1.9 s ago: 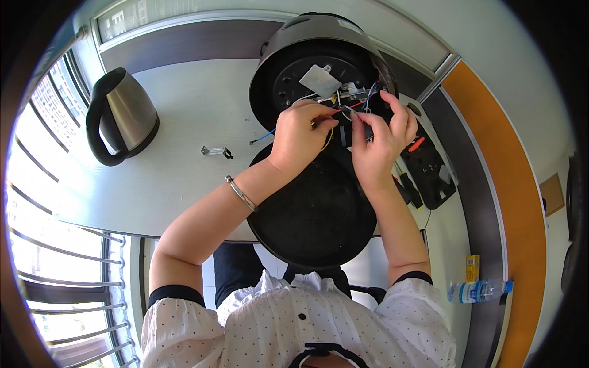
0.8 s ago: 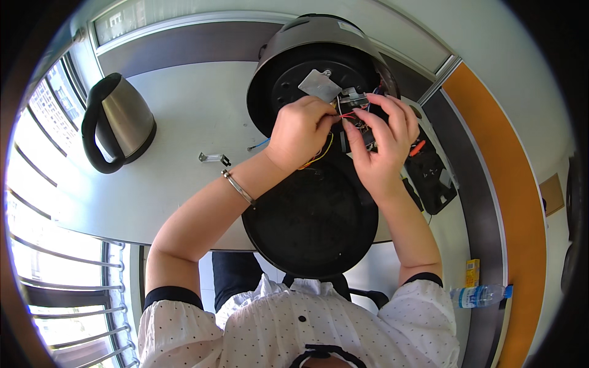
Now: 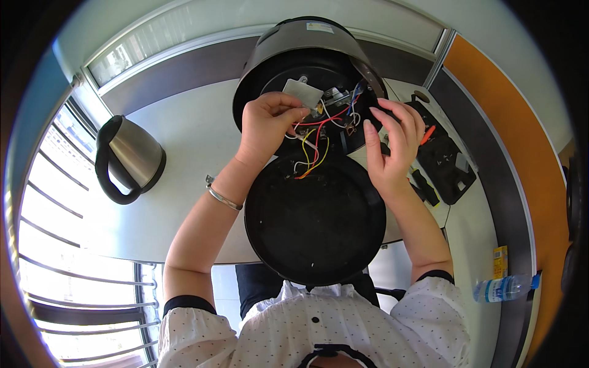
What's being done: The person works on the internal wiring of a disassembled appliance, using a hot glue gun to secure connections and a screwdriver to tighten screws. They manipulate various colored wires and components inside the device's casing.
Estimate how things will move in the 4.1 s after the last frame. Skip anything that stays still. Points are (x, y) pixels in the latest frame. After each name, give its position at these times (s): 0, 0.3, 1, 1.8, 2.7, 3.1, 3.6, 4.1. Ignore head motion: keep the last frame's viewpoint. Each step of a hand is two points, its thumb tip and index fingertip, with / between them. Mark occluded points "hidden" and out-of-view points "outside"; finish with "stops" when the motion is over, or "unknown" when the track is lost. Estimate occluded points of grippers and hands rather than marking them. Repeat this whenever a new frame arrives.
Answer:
small flat metal bracket: (310, 112) (314, 110) (321, 106) (329, 101) (336, 96) stops
left hand: (302, 110)/(300, 105) (303, 109)/(302, 105) (315, 119)/(325, 116) (318, 113)/(331, 109) (320, 113)/(333, 107) (317, 116)/(331, 108) (317, 119)/(330, 111) (320, 110)/(334, 105)
right hand: (367, 123)/(373, 112) (375, 125)/(379, 118) (371, 124)/(374, 117) (374, 105)/(388, 91) (371, 102)/(384, 85) (371, 102)/(384, 85) unknown

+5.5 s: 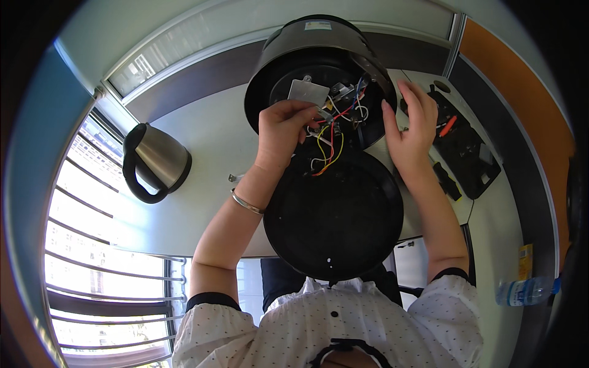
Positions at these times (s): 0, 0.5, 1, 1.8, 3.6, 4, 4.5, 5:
small flat metal bracket: (324, 116) (338, 126) (345, 137) (336, 125) (344, 99) (344, 97) stops
left hand: (313, 109)/(315, 107) (328, 119)/(329, 116) (338, 126)/(340, 122) (330, 133)/(333, 120) (334, 105)/(336, 106) (334, 102)/(336, 104) (334, 101)/(335, 101) (335, 97)/(333, 98)
right hand: (389, 103)/(398, 83) (354, 146)/(360, 133) (351, 150)/(353, 142) (342, 145)/(341, 137) (386, 82)/(399, 61) (380, 80)/(389, 62) stops

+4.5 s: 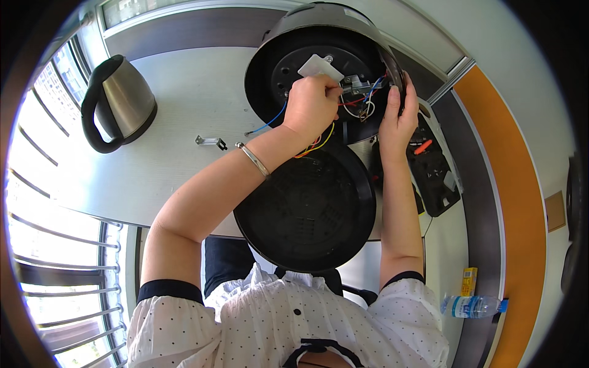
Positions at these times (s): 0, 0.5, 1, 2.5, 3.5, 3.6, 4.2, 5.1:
small flat metal bracket: (350, 89) (351, 88) (355, 88) (355, 90) (362, 89) (361, 90) (359, 91) hidden
left hand: (338, 91)/(336, 91) (339, 87)/(335, 87) (346, 87)/(345, 89) (341, 98)/(344, 87) (347, 96)/(356, 85) (346, 95)/(353, 84) (346, 95)/(354, 81) (340, 96)/(346, 79)
right hand: (393, 88)/(403, 75) (393, 88)/(403, 75) (390, 86)/(402, 73) (393, 89)/(404, 77) (391, 90)/(404, 79) (390, 90)/(403, 80) (385, 92)/(404, 80) (380, 90)/(401, 80)

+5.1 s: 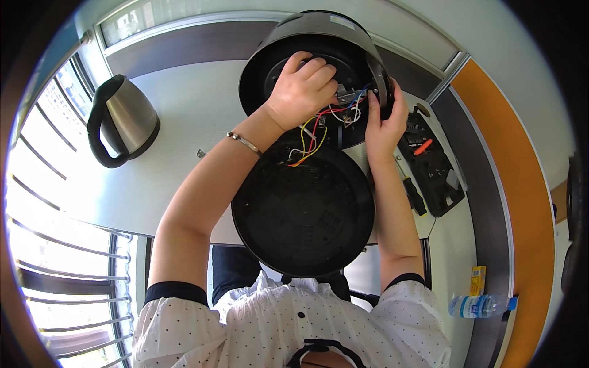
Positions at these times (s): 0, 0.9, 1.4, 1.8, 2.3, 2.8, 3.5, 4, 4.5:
dark rice cooker body with wiring: (315, 75) (315, 74) (315, 74) (317, 74) (329, 69) (334, 69) (341, 69) (332, 70) (330, 71)
small flat metal bracket: hidden hidden (310, 128) (293, 194) stops
left hand: (332, 102)/(336, 85) (327, 108)/(327, 100) (296, 136)/(295, 131) (282, 194)/(283, 188) (348, 63)/(344, 61) (380, 62)/(371, 67) (360, 56)/(360, 61) (357, 52)/(359, 54) (354, 63)/(356, 57)
right hand: (371, 93)/(391, 81) (374, 92)/(390, 83) (373, 91)/(390, 82) (370, 91)/(389, 83) (365, 96)/(384, 86) (363, 96)/(384, 85) (358, 99)/(381, 85) (355, 99)/(379, 85) (365, 98)/(383, 83)

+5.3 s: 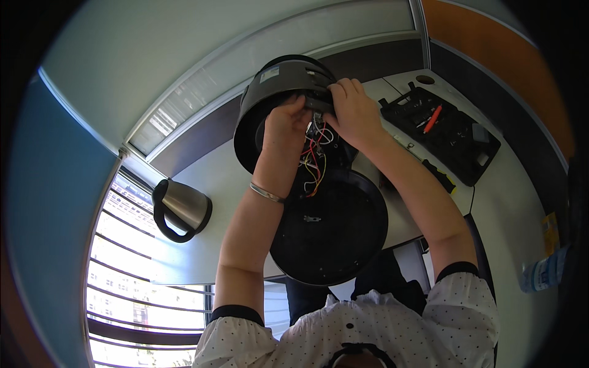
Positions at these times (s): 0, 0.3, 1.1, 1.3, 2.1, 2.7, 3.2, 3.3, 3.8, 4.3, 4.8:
dark rice cooker body with wiring: (290, 116) (289, 117) (294, 112) (296, 112) (296, 116) (297, 122) (291, 126) (287, 129) (287, 135) (293, 134) (297, 136)
left hand: (299, 97)/(299, 89) (301, 96)/(301, 89) (319, 106)/(325, 88) (322, 106)/(329, 88) (319, 110)/(329, 95) (261, 148)/(232, 131) (246, 159)/(243, 155) (244, 160)/(240, 155) (280, 147)/(268, 137) (286, 136)/(279, 129) (287, 151)/(279, 135)
right hand: (330, 114)/(331, 90) (331, 111)/(331, 90) (339, 108)/(336, 90) (340, 108)/(338, 91) (338, 108)/(337, 97) (356, 113)/(352, 95) (359, 116)/(357, 100) (357, 118)/(355, 102) (358, 112)/(361, 102) (360, 111)/(366, 100) (363, 106)/(371, 95)

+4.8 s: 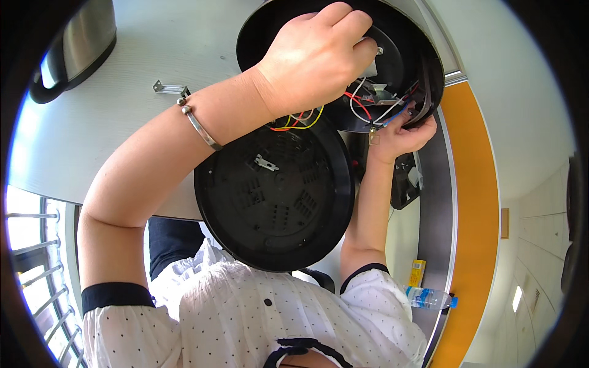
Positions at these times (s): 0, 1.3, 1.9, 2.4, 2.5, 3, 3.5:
left hand: (350, 71)/(364, 49) (362, 76)/(360, 59) (364, 79)/(362, 63) (366, 78)/(367, 61) (366, 80)/(366, 63) (367, 77)/(363, 62) (367, 82)/(365, 66)

